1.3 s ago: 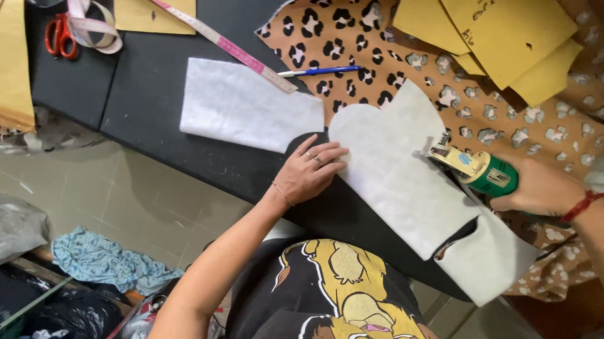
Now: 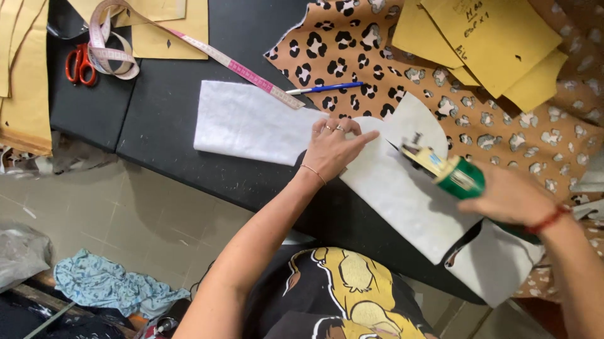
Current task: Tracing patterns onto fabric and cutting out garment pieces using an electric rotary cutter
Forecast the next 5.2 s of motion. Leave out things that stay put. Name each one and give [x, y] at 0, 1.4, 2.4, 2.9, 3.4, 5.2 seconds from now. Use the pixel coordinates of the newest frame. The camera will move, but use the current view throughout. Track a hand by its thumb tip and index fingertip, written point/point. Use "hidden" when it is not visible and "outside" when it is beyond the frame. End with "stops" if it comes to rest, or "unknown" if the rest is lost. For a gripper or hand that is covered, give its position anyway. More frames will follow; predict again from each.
green electric rotary cutter: [453, 175] [328, 233] [333, 219] [331, 189] [349, 169] [444, 263]
folded white fabric sleeve piece: [411, 198] [411, 198] [411, 198] [411, 198] [411, 198] [174, 161]
left hand: [354, 136]/[373, 133] [320, 173]/[329, 173] [321, 138]/[334, 136] [327, 135]/[333, 136] [325, 131]/[331, 133] [113, 190]/[153, 129]
right hand: [457, 213]/[460, 180] [309, 221]/[325, 231] [314, 205]/[329, 210] [322, 171]/[327, 184] [322, 149]/[343, 172] [414, 252]/[434, 266]

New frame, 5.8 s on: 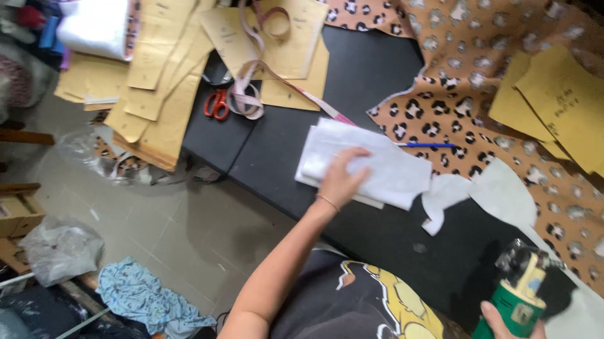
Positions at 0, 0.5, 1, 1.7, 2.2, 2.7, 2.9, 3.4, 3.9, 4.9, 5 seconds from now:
green electric rotary cutter: [514, 301] [408, 235] [323, 182] [251, 145] [253, 152] stops
leopard print fabric with white backing: [472, 104] [472, 104] [472, 104] [472, 104] [472, 104] outside outside [545, 187] [514, 182] [561, 241] [577, 250]
folded white fabric sleeve piece: [307, 177] [350, 197] [162, 102] [154, 81] stops
folded white fabric sleeve piece: [370, 165] [364, 162] [143, 62] [157, 67] stops
left hand: [365, 170]/[367, 151] [330, 165]/[321, 155] [114, 79]/[111, 81] [202, 79]/[193, 61] [406, 198]/[397, 176] [466, 128]/[461, 123] [406, 33]/[407, 38] [371, 69]/[353, 68] [471, 230]/[501, 214] [430, 264]/[435, 258] [443, 255]/[442, 245]

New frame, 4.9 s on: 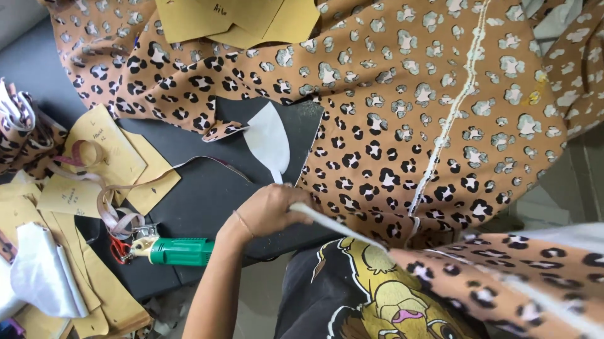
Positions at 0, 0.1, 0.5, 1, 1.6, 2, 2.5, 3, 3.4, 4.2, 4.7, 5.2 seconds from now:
leopard print fabric with white backing: [368, 104] [370, 106] [356, 85] [357, 79] [344, 88] [332, 85] [342, 78] [93, 121] stops
yellow paper sleeve pattern marked M: [68, 197] [68, 197] [68, 197] [68, 197] [68, 197] [68, 197] [68, 197] [68, 197] [68, 197] [56, 205] [103, 233] [226, 208]
left hand: [314, 218]/[315, 208] [318, 200]/[316, 189] [324, 135]/[312, 108] [304, 169]/[295, 165] [297, 179]/[290, 174] [297, 181]/[287, 179] [363, 168]/[357, 144] [251, 211]/[251, 201] [171, 212]/[149, 202] [49, 215]/[16, 230] [68, 252]/[73, 253] [111, 228]/[106, 218]
right hand: [506, 258]/[527, 249] [512, 275]/[540, 267] [530, 133]/[556, 118] [450, 208]/[458, 204] [486, 219]/[499, 220] [472, 213]/[494, 214] [358, 180]/[362, 154] [299, 188]/[289, 180] [182, 206]/[173, 197] [170, 218]/[170, 213] [141, 205]/[154, 204] [244, 212]/[250, 190]

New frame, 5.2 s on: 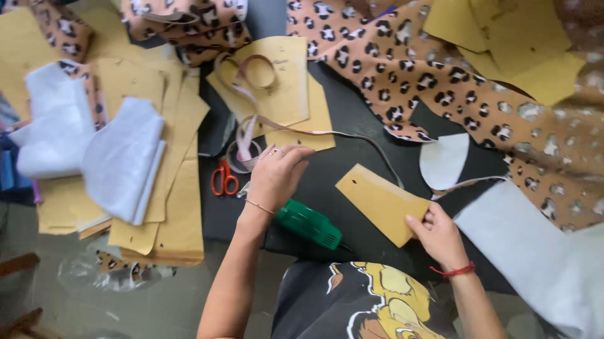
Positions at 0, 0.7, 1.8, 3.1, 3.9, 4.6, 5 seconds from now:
blue and white pen: [383, 13] [383, 13] [383, 13] [595, 265] [570, 258] [571, 258] [562, 256]
yellow paper sleeve pattern marked M: [382, 202] [378, 211] [395, 203] [500, 240] [501, 240] [502, 239] [496, 238]
pink and white measuring tape: [255, 119] [245, 111] [246, 118] stops
yellow paper pattern with diamond notch: [311, 127] [285, 104] [299, 142] stops
left hand: [306, 166]/[314, 156] [304, 147]/[281, 136] [356, 196]/[362, 179] [480, 226]/[474, 214] [486, 219]/[489, 206] [484, 216]/[489, 206] [504, 240]/[516, 237]
right hand: [411, 217]/[420, 199] [419, 218]/[421, 204] [409, 33]/[391, 28] [567, 254]/[551, 254] [552, 266]/[558, 259] [552, 264]/[560, 260] [543, 263]/[553, 258]

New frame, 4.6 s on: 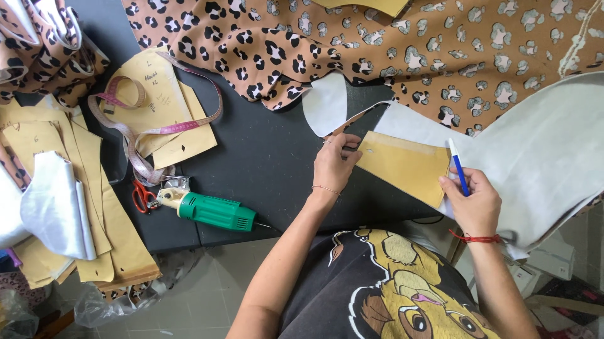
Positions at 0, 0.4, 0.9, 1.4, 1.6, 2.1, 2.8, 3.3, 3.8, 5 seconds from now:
blue and white pen: [458, 168] [455, 167] [484, 164] [475, 187] [475, 188] [453, 237] [474, 143] [427, 142] [498, 161] [344, 167]
yellow paper sleeve pattern marked M: [404, 168] [405, 167] [402, 167] [400, 165] [400, 165] [400, 166] [403, 167] [393, 164] [404, 167] [175, 159]
left hand: [357, 154]/[359, 142] [391, 170]/[399, 164] [412, 187]/[426, 169] [430, 193]/[446, 166] [428, 194]/[445, 167] [428, 193]/[444, 167] [408, 193]/[424, 174] [409, 193]/[423, 176] [405, 191]/[424, 173] [141, 188]/[133, 175]
right hand: [443, 179]/[452, 173] [441, 180]/[451, 171] [472, 172]/[472, 175] [464, 172]/[471, 166] [464, 171]/[468, 166] [441, 222]/[444, 221] [459, 126]/[449, 122] [402, 139]/[404, 131] [469, 152]/[468, 150] [202, 235]/[204, 207]

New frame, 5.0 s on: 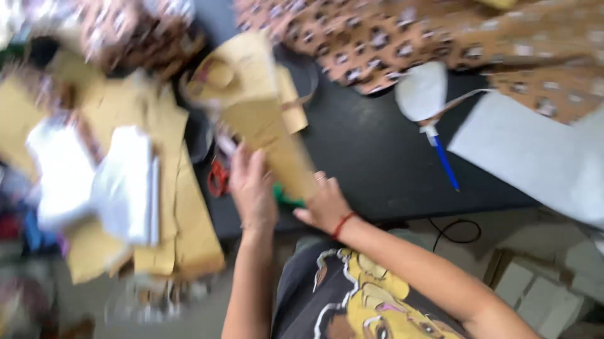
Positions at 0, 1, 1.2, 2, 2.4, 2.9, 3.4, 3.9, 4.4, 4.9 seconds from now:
green electric rotary cutter: [286, 196] [532, 288] [549, 279] [576, 238] [593, 200] outside [599, 142] [543, 123] [554, 174] [344, 170]
yellow paper sleeve pattern marked M: [269, 141] [339, 144] stops
small white fabric sleeve piece: hidden hidden hidden hidden hidden [508, 153] [508, 153] [508, 153] [375, 142] [225, 101]
left hand: [257, 157]/[248, 145] [457, 193]/[476, 174] [511, 207]/[535, 182] [513, 212]/[537, 189] [521, 202]/[530, 192] [520, 203]/[529, 182] [526, 199]/[529, 183] [522, 199]/[529, 186] [352, 152]/[358, 152] [253, 129]/[265, 126]
right hand: [299, 216]/[304, 186] [520, 288]/[528, 267] [525, 274]/[532, 263] [559, 228]/[554, 233] [576, 190]/[570, 193] outside outside/[573, 133] [544, 142]/[523, 122] [524, 189]/[528, 163] [353, 191]/[355, 161]

